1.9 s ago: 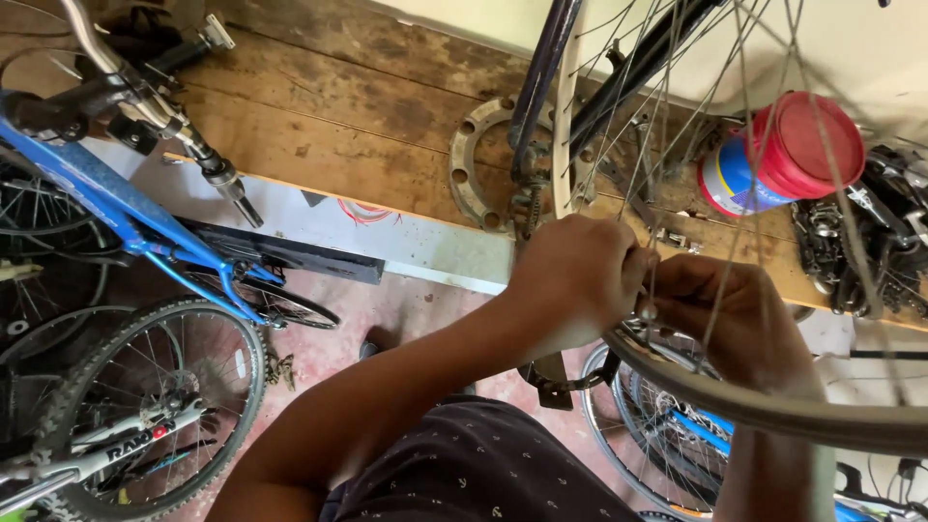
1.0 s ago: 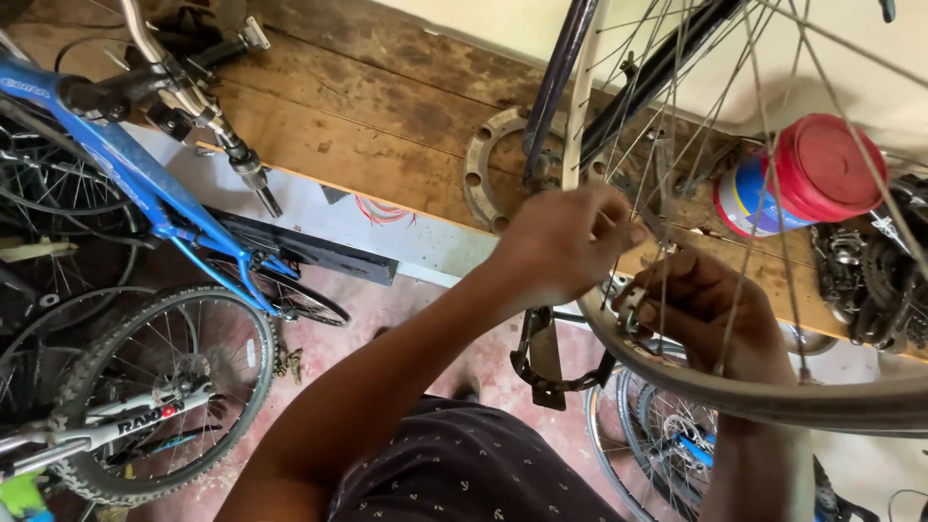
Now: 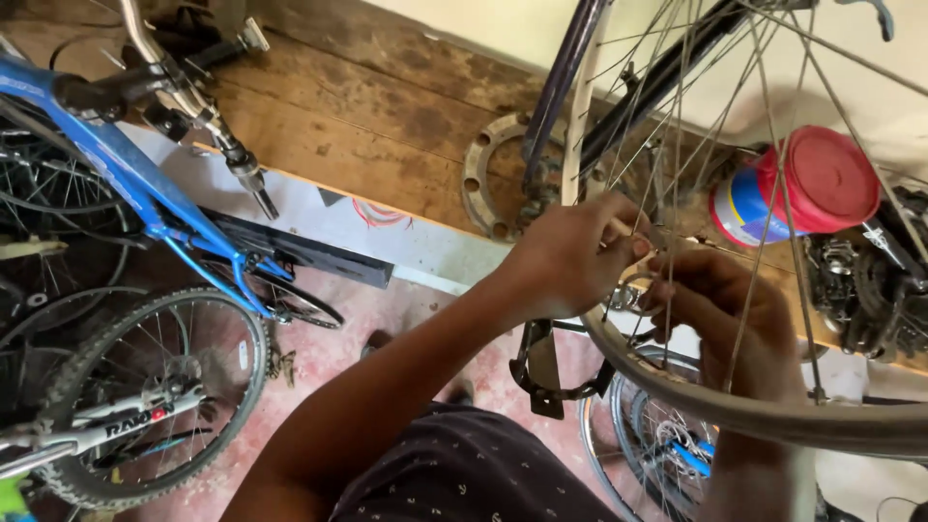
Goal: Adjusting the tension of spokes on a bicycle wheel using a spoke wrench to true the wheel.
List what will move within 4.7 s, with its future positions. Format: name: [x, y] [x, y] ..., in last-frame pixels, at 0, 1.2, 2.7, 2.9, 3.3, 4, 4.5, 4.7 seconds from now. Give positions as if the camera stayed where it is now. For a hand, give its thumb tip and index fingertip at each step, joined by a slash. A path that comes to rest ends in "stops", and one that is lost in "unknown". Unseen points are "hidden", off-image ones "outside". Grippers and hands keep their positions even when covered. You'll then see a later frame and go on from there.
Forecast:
silver spoked bicycle wheel without tire: [754, 196] [745, 200] [774, 198] [802, 198] [802, 235] [687, 243] [706, 241] [740, 237]
round metal spoke wrench: [629, 297] [618, 311] [627, 310] [641, 327] [647, 338] hidden hidden hidden
left hand: [638, 241]/[632, 219] [646, 259]/[616, 279] [683, 256]/[653, 291] [698, 277]/[661, 295] [720, 299]/[688, 268] [674, 289]/[645, 305] [684, 292]/[650, 260] [708, 295]/[633, 309]
right hand: [649, 288]/[646, 270] [632, 320]/[621, 292] [632, 318]/[634, 296] [693, 350]/[637, 281] [719, 371]/[663, 259] [635, 324]/[642, 298] [631, 304]/[631, 296] [630, 309]/[630, 290]

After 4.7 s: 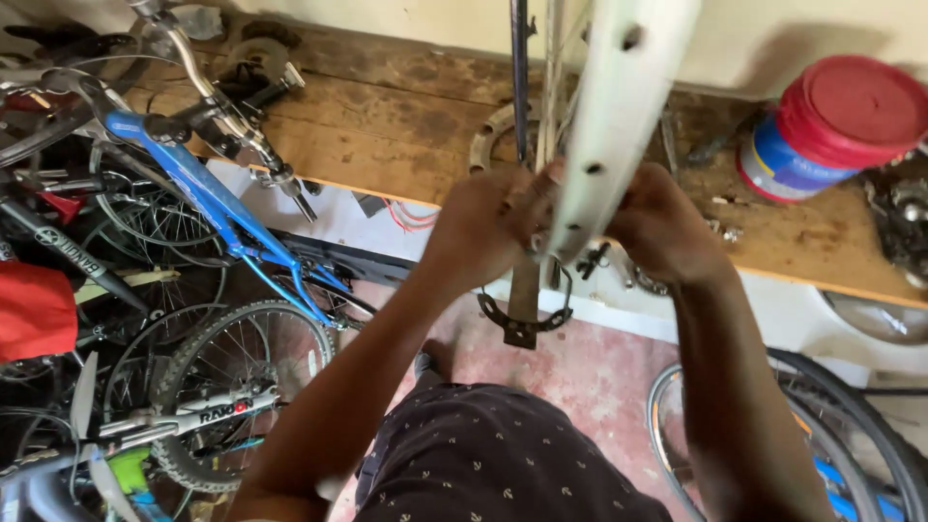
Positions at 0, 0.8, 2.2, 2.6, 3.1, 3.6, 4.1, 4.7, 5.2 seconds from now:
silver spoked bicycle wheel without tire: [602, 116] [622, 122] [583, 155] [573, 162] [595, 147] [633, 128] [644, 129] [639, 126] [612, 131]
left hand: [564, 165]/[546, 215] [537, 136]/[547, 147] [540, 106]/[550, 79] [525, 92]/[535, 118] [508, 141]/[554, 158] [532, 167]/[546, 169] [538, 155]/[546, 156] [535, 133]/[540, 148] [532, 129]/[546, 146]
right hand: [550, 219]/[551, 202] [614, 197]/[622, 199] [617, 261]/[620, 246] [612, 263]/[613, 250] [618, 262]/[619, 249] [622, 261]/[622, 253] [634, 260]/[635, 249] [624, 265]/[625, 258] [622, 269]/[620, 258]

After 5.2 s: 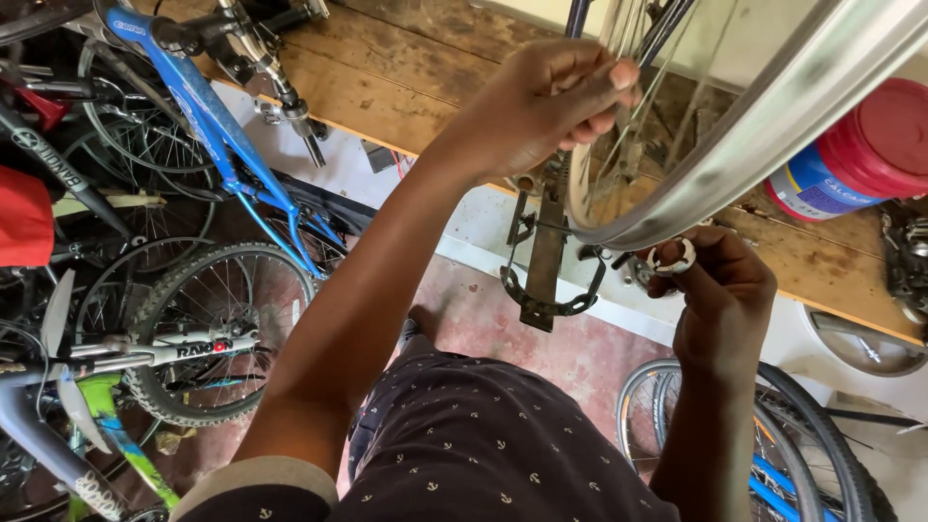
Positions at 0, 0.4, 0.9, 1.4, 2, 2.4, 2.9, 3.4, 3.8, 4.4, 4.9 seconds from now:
silver spoked bicycle wheel without tire: [710, 101] [713, 103] [719, 96] [712, 109] [714, 116] [708, 117] [717, 106] [709, 119] [704, 116] [680, 135] [670, 156]
round metal spoke wrench: [671, 257] [676, 256] [676, 255] [682, 255] [690, 255] hidden hidden hidden [709, 209] [701, 213] [697, 216]
left hand: [624, 85]/[625, 110] [642, 50]/[659, 39] [673, 26]/[686, 12] [634, 104]/[639, 109] [607, 120]/[612, 118] [616, 126]/[602, 113] [605, 115]/[611, 107] [599, 130]/[601, 132] [601, 163]/[601, 162] [662, 138]/[669, 148] [710, 89]/[704, 117]
right hand: [667, 257]/[667, 245] [669, 257]/[671, 249] [670, 259]/[676, 248] [674, 252]/[676, 240] [683, 248]/[687, 238] [682, 216]/[691, 211] [668, 208]/[668, 195] [688, 214]/[688, 201] [703, 226]/[701, 204] [697, 226]/[700, 216] [690, 225]/[696, 216]

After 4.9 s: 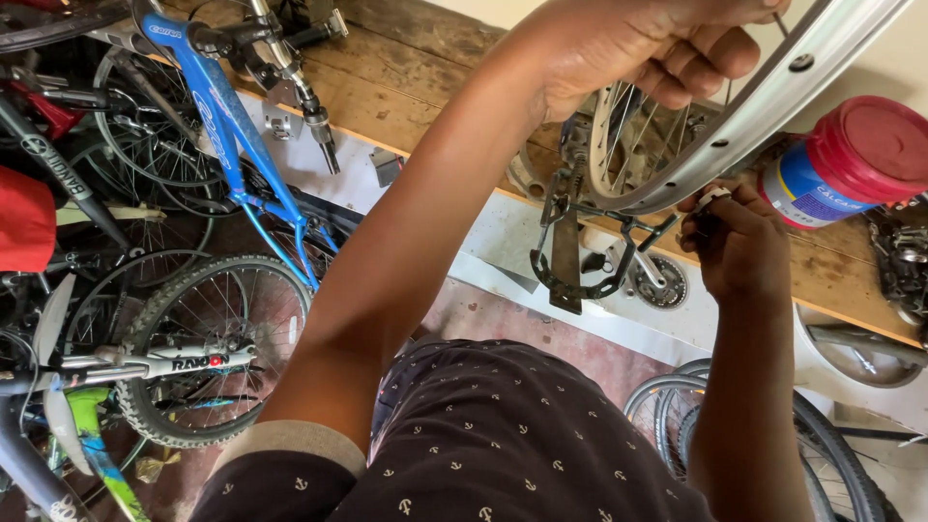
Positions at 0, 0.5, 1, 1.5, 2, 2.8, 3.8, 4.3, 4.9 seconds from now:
silver spoked bicycle wheel without tire: [721, 94] [726, 62] [683, 18] [680, 40] [700, 61] [707, 79] [715, 70] [712, 58] [707, 58]
round metal spoke wrench: [712, 199] [711, 196] [755, 171] [684, 187] [650, 176] [640, 169] [643, 164] [648, 183] [649, 185]
left hand: [770, 14]/[746, 65] outside/[764, 37] [719, 34]/[688, 72] [679, 109]/[671, 122] [638, 128]/[632, 101] [621, 138]/[627, 134] [625, 143]/[635, 136] [632, 124]/[631, 134] [633, 128]/[639, 129]
right hand: [706, 208]/[711, 199] [704, 210]/[709, 193] [771, 164]/[761, 146] [702, 192]/[715, 154] [656, 169]/[661, 154] [658, 173]/[651, 158] [640, 164]/[641, 157] [650, 178]/[664, 169] [646, 184]/[670, 167]

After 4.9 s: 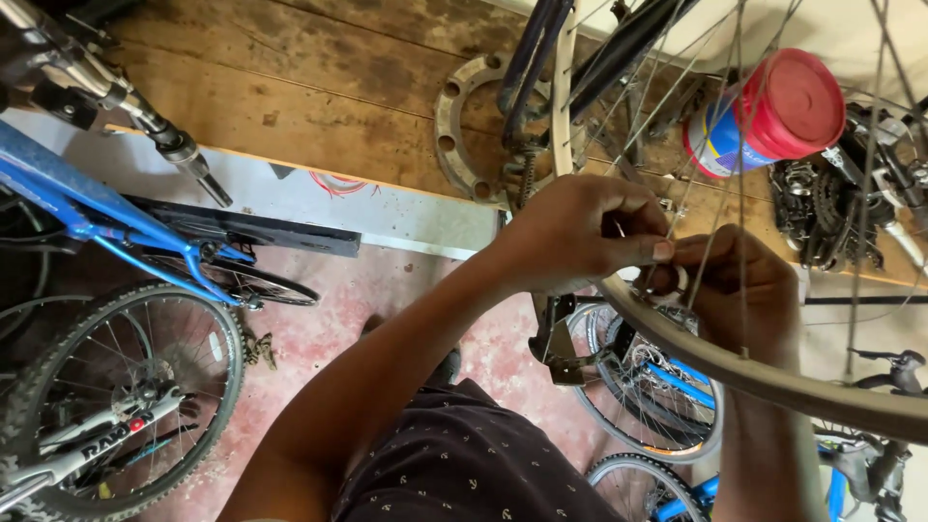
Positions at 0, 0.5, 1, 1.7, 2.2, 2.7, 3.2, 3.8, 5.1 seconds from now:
silver spoked bicycle wheel without tire: [751, 181] [756, 175] [762, 183] [768, 163] [767, 160] [764, 158] [769, 162] [772, 169] [758, 153]
round metal spoke wrench: [664, 283] [670, 283] [659, 280] [657, 289] [638, 278] [656, 287] [662, 290] [639, 264] [639, 284]
left hand: [666, 258]/[662, 240] [679, 249]/[666, 212] [677, 248]/[672, 210] [686, 251]/[661, 196] [693, 214]/[657, 211] [643, 194]/[652, 201] [654, 195]/[651, 190] [656, 208]/[656, 198] [671, 222]/[660, 201]
right hand: [660, 281]/[687, 265] [666, 281]/[680, 258] [661, 275]/[685, 261] [654, 278]/[655, 260] [634, 273]/[659, 221] [652, 297]/[663, 268] [681, 279]/[661, 249] [663, 247]/[653, 230] [636, 273]/[633, 270]

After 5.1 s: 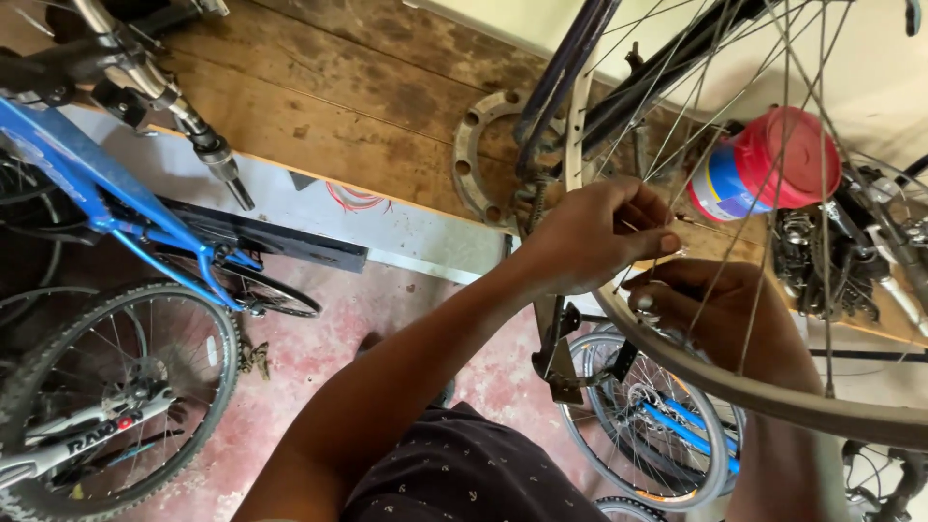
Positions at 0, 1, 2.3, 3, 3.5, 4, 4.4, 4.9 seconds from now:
silver spoked bicycle wheel without tire: [757, 188] [762, 194] [774, 196] [769, 190] [769, 187] [776, 187] [788, 182] [799, 187]
round metal spoke wrench: [642, 306] [652, 303] [650, 310] [657, 312] [656, 304] [659, 319] [665, 328] [682, 294]
left hand: [676, 246]/[666, 227] [679, 247]/[666, 228] [686, 244]/[670, 230] [684, 247]/[664, 223] [646, 185]/[644, 201] [674, 288]/[644, 227] [684, 317]/[662, 273] [677, 232]/[640, 202]
right hand: [641, 295]/[637, 292] [685, 300]/[641, 274] [626, 304]/[640, 244] [653, 323]/[645, 268] [661, 305]/[654, 264] [651, 316]/[657, 287] [666, 328]/[657, 285] [689, 298]/[686, 274]

